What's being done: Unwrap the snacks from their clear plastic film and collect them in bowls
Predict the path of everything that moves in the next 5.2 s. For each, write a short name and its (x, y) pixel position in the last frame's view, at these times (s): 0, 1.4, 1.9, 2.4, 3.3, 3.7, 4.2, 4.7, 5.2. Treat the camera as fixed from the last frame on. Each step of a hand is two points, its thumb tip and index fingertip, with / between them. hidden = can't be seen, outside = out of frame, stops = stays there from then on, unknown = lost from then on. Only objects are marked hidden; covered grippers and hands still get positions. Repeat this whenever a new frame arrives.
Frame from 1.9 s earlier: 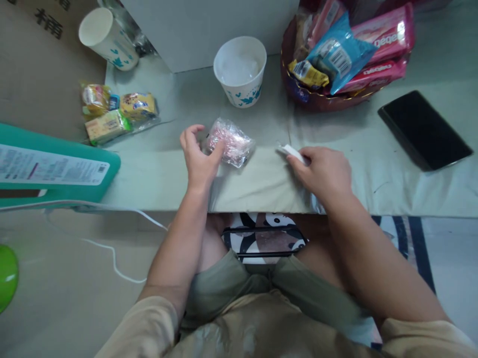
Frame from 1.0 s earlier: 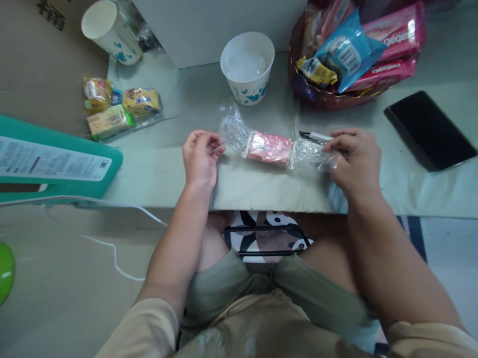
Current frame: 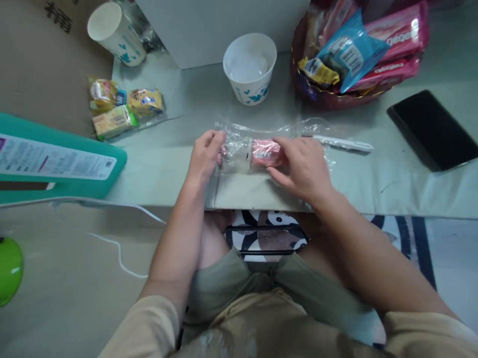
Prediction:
pink snack packet: (269, 153) (306, 147) (338, 70) outside stops
clear plastic film: (258, 145) (247, 150) (260, 152) (264, 148) (258, 168) (256, 147) (254, 151) (253, 139) (259, 155)
left hand: (226, 133)/(227, 144) (219, 142)/(215, 147) (220, 141)/(218, 144) (224, 135)/(222, 139) (241, 171)/(235, 145) (224, 151)/(220, 154) (198, 127)/(199, 133) (192, 132)/(185, 128) (221, 150)/(215, 138)
right hand: (273, 165)/(269, 153) (288, 156)/(291, 143) unknown

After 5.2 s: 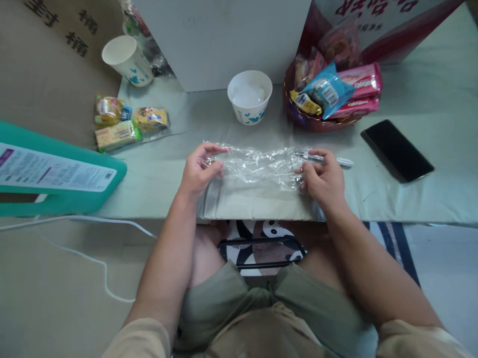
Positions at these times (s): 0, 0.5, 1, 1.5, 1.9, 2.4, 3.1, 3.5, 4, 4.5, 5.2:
clear plastic film: (259, 167) (254, 173) (256, 189) (267, 181) (252, 154) (269, 172) (268, 195) (271, 179) (269, 180) (269, 180) (258, 91)
left hand: (226, 162)/(219, 152) (213, 175)/(206, 172) (213, 194)/(208, 186) (239, 184)/(238, 181) (229, 167)/(216, 167) (259, 176)/(251, 157) (250, 165)/(244, 171) (261, 179)/(255, 173) (253, 173)/(246, 170) (275, 182)/(270, 164) (257, 101)/(255, 102)
right hand: (302, 164)/(307, 156) (298, 170)/(301, 156) (300, 169)/(305, 151) (253, 224)/(241, 206) (280, 180)/(279, 172) (283, 174)/(300, 151) (289, 176)/(286, 173) (283, 170)/(286, 171) (287, 173)/(288, 169) (278, 173)/(277, 175) (288, 150)/(275, 161)

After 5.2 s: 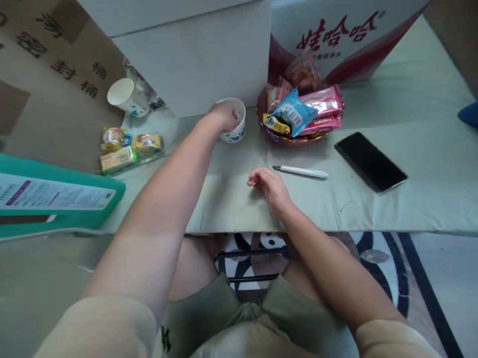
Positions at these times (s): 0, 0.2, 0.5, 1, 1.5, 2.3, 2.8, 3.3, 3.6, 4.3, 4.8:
white utility knife: (302, 172) (302, 172) (302, 172) (302, 172) (302, 172) (253, 184) (260, 185) (282, 175) (279, 172) (283, 177) (283, 177)
yellow snack packet with black stripe: (147, 143) (147, 143) (147, 143) (141, 140) (239, 182) (232, 180) (238, 180) (229, 175) (223, 171) (232, 182) (231, 183)
clear plastic film: (149, 146) (149, 146) (149, 146) (146, 143) (240, 185) (235, 174) (244, 176) (233, 169) (227, 165) (247, 185) (248, 186)
left hand: (234, 124)/(235, 124) (238, 126)/(238, 126) (199, 125)/(193, 124) (157, 134)/(177, 132) (237, 193)/(234, 165) (230, 183)/(225, 164) (233, 181)/(234, 172) unknown
right hand: (256, 169)/(249, 178) (256, 169)/(248, 178) (250, 175)/(245, 183) (242, 180)/(242, 186) (241, 189)/(250, 173) (252, 187)/(251, 188) (254, 186)/(254, 181) (279, 180)/(277, 174) (269, 182)/(266, 171) (266, 189)/(262, 193) (269, 189)/(265, 191)

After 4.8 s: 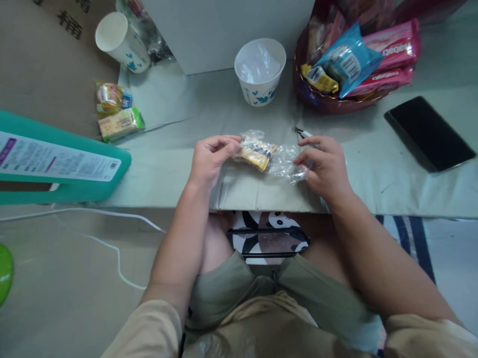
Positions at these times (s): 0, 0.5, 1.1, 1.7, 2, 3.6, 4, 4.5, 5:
yellow snack packet with black stripe: (256, 153) (266, 156) (265, 156) (248, 161) (254, 165) hidden (383, 25) stops
yellow snack packet with black stripe: hidden hidden hidden hidden hidden hidden (388, 63) (375, 60) (377, 67)
clear plastic film: (273, 159) (275, 154) (265, 146) (244, 159) (252, 155) (262, 142) (265, 145) (263, 151) (243, 158)
left hand: (239, 142)/(234, 147) (237, 151)/(228, 132) (224, 125)/(227, 138) (225, 127)/(222, 141) (231, 136)/(228, 148) (235, 127)/(229, 128) (238, 130)/(232, 131) (233, 131)/(230, 135) (199, 138)/(195, 133)
right hand: (299, 164)/(294, 165) (308, 160)/(303, 143) (313, 132)/(304, 120) (258, 191)/(256, 193) (265, 176)/(258, 159) unknown

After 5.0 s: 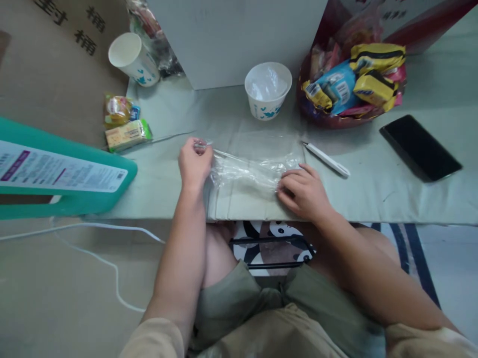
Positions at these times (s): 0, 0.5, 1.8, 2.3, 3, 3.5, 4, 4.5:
clear plastic film: (252, 169) (253, 165) (256, 177) (262, 200) (280, 152) (267, 179) (269, 164) (269, 166)
left hand: (210, 149)/(205, 145) (225, 176)/(230, 177) (213, 173)/(204, 167) (233, 190)/(221, 186) (255, 167)/(259, 162) (259, 158)/(252, 165) (260, 167)/(261, 162) (248, 164)/(248, 157)
right hand: (279, 187)/(277, 191) (281, 187)/(286, 189) (303, 170)/(307, 146) (267, 202)/(264, 170) (273, 168)/(273, 165) (292, 156)/(288, 145) (276, 169)/(277, 164) (284, 169)/(285, 161)

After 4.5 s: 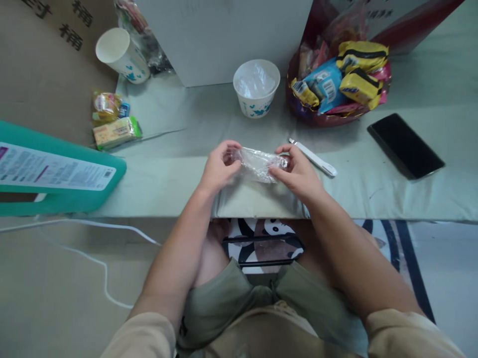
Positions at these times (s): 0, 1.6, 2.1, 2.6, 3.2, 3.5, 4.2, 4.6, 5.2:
white utility knife: (314, 158) (314, 158) (314, 158) (314, 158) (314, 158) (316, 159) (284, 152) (294, 165) (314, 143)
clear plastic film: (258, 164) hidden (260, 80) stops
green-edged cracker packet: (117, 132) (117, 132) (117, 132) (117, 134) (200, 148) (248, 156) (260, 148) (262, 157) (264, 171)
clear plastic film: (117, 132) (117, 132) (117, 132) (117, 134) (201, 149) (250, 158) (262, 150) (263, 158) (265, 170)
white paper cup with blue print: (122, 56) (122, 56) (122, 56) (115, 71) stops
right hand: (270, 167)/(273, 158) (264, 159)/(257, 164) (258, 158)/(250, 163) (241, 168)/(237, 172) (255, 157)/(252, 150) (287, 157)/(288, 147) (282, 156)/(275, 165) (290, 165)/(287, 169) (283, 171)/(266, 158)

